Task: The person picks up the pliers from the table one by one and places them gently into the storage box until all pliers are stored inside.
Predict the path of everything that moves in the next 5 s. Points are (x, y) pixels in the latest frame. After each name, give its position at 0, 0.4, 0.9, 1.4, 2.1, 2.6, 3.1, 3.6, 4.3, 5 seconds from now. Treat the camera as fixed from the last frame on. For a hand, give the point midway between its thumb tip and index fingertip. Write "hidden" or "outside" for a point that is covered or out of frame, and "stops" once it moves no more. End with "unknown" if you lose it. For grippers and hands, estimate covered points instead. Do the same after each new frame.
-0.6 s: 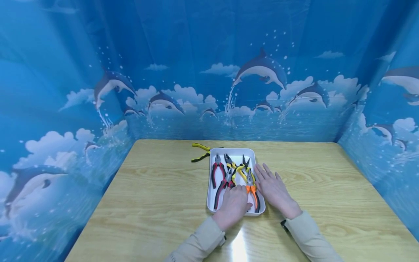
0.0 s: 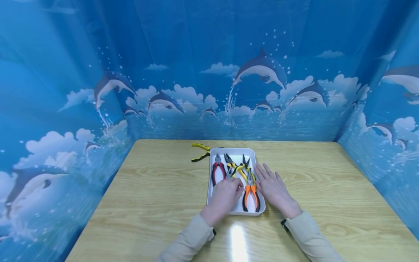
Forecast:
yellow and black long-nose pliers: (206, 151) (206, 151) (206, 151) (206, 151) (207, 148) (205, 148) (203, 150) (199, 153) (198, 157) (195, 162)
left hand: (242, 189) (232, 175) (215, 155) (201, 147) (205, 150) (203, 152) (200, 154) (197, 157) (196, 163) (194, 168)

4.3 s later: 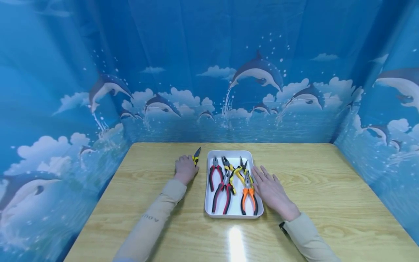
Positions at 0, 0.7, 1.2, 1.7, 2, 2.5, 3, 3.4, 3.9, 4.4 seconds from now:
yellow and black long-nose pliers: (195, 160) (193, 165) (191, 169) (191, 173) (191, 175) (191, 179) (191, 181) (190, 181) (190, 177) (192, 174)
left hand: (193, 166) (191, 171) (191, 174) (190, 179) (191, 182) (191, 187) (189, 190) (187, 188) (186, 182) (190, 178)

